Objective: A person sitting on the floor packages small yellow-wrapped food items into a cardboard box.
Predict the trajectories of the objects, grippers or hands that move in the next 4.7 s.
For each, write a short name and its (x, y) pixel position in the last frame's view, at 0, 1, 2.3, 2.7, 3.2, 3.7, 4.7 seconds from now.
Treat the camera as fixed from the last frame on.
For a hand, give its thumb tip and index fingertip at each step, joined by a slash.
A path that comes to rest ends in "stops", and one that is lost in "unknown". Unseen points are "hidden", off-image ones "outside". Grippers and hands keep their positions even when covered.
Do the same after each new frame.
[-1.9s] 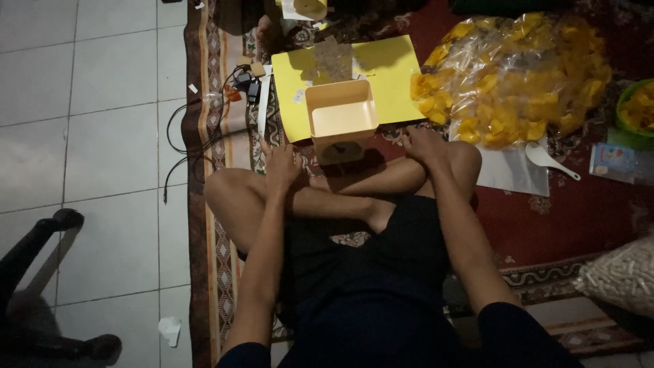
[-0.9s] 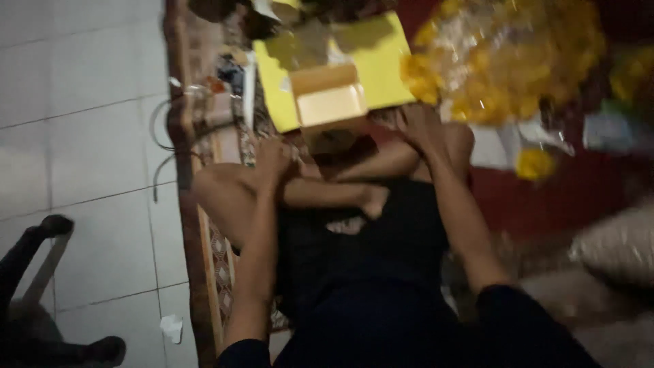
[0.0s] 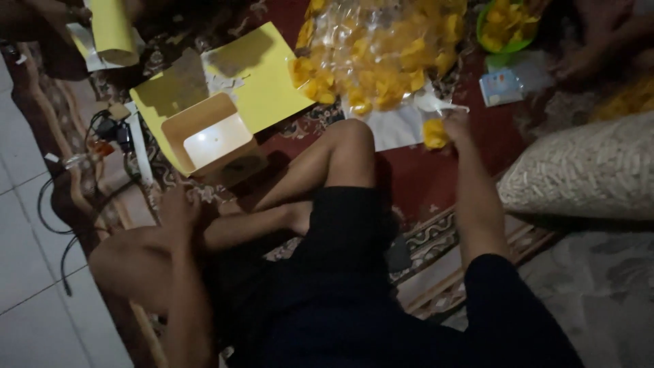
small clear bag of yellow chips: (436, 132) (187, 108) (206, 125) (194, 120) (182, 123) (236, 121) (432, 137)
left hand: (197, 190)/(192, 188) (198, 111)/(186, 106) (191, 121)/(187, 123) (187, 118)/(186, 119) (173, 112)/(174, 112) (232, 112)/(225, 109) (136, 211)/(121, 199)
right hand: (439, 113)/(438, 110) (216, 86)/(215, 73) (231, 108)/(236, 103) (226, 106)/(230, 101) (222, 98)/(224, 99) (267, 130)/(266, 82) (427, 139)/(453, 123)

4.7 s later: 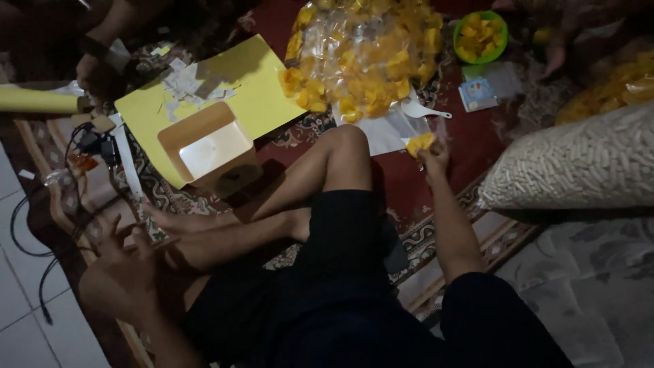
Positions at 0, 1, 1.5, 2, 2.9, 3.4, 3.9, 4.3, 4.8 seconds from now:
left hand: (133, 227)/(117, 215) (134, 227)/(122, 214) (151, 193)/(138, 177) (174, 188)/(160, 175) (181, 196)/(181, 188) (184, 198)/(182, 189) (186, 198)/(184, 189) (197, 205)/(185, 193) (191, 199)/(182, 185)
right hand: (415, 147)/(438, 131) (413, 137)/(454, 136) (312, 95)/(310, 82) (290, 127)/(280, 108) (279, 132)/(280, 126) (283, 136)/(279, 124) (282, 138)/(279, 126) (277, 138)/(276, 134) (275, 145)/(276, 139)

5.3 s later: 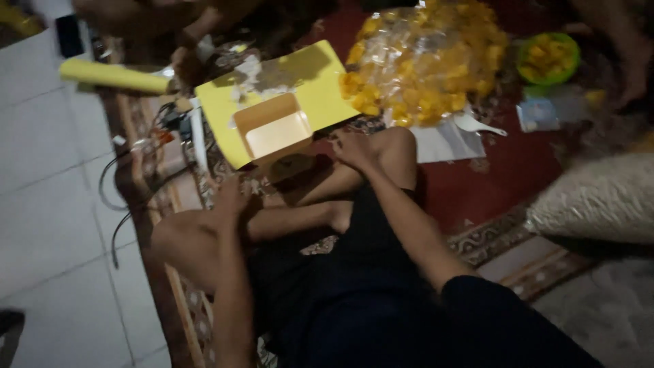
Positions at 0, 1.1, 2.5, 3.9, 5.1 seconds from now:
small clear bag of yellow chips: (477, 143) (477, 143) (510, 107) (258, 109) (258, 115)
left hand: (249, 181)/(245, 173) (249, 183)/(244, 179) (272, 194)/(261, 191) (249, 111)/(245, 100) (239, 115)/(231, 106)
right hand: (333, 140)/(331, 137) (335, 136)/(333, 136) (516, 111)/(519, 110) (270, 106)/(265, 94) (271, 117)/(272, 77)

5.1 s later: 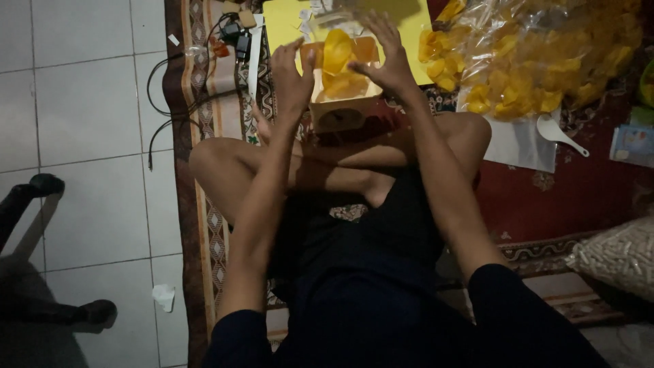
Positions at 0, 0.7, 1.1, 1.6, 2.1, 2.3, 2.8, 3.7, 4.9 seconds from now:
small clear bag of yellow chips: (338, 58) (339, 50) outside (419, 41) (408, 15) (408, 15) (408, 15) hidden hidden
left hand: (310, 51)/(304, 38) (322, 45)/(322, 48) (272, 86)/(265, 73) (280, 113)/(282, 102) (290, 117)/(297, 114) (305, 129)/(305, 128) (311, 140)/(303, 136) (316, 131)/(312, 124) (314, 136)/(308, 131)
right hand: (345, 63)/(361, 17) (351, 57)/(353, 40) (437, 0)/(443, 3) (413, 38)/(418, 42) (398, 70)/(400, 73) (386, 103)/(383, 97) (380, 130)/(378, 134) (366, 127)/(368, 123) (359, 134)/(360, 121)

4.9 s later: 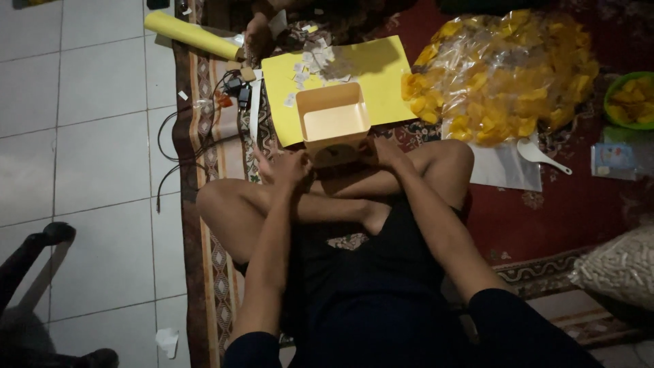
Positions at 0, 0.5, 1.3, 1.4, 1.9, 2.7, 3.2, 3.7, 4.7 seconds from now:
left hand: (314, 163)/(309, 159) (311, 161)/(306, 159) (309, 165)/(302, 165) (311, 171)/(307, 165) (303, 158)/(303, 151) (288, 159)/(286, 152) (268, 151)/(251, 143) (251, 154)/(247, 149) (283, 153)/(287, 145)
right hand: (355, 159)/(355, 147) (358, 151)/(359, 146) (358, 154)/(360, 149) (358, 154)/(361, 150) (360, 150)/(372, 157) (360, 152)/(361, 150) (361, 152)/(366, 156) (358, 153)/(358, 147) (359, 149)/(367, 154)

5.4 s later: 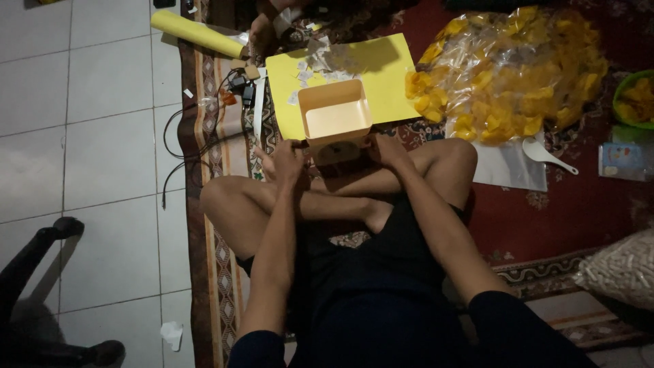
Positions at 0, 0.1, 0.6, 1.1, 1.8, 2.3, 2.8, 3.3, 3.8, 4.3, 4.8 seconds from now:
small clear bag of yellow chips: hidden hidden hidden hidden hidden hidden hidden (502, 192) (502, 192) (503, 185) (474, 66)
left hand: (296, 147)/(301, 143) (295, 149)/(298, 142) (297, 151)/(299, 141) (297, 152)/(301, 144) (296, 149)/(301, 145) (295, 150)/(300, 146) (296, 149)/(301, 145) (295, 150)/(301, 145) (294, 150)/(298, 146) (298, 157)/(306, 148) (369, 114)/(366, 98)
right hand: (368, 149)/(364, 142) (369, 151)/(364, 143) (367, 149)/(364, 143) (368, 150)/(365, 145) (366, 150)/(364, 144) (368, 151)/(367, 147) (367, 151)/(364, 145) (386, 135)/(384, 128) (518, 173)/(532, 155) (516, 161)/(519, 159) (497, 52)/(497, 50)

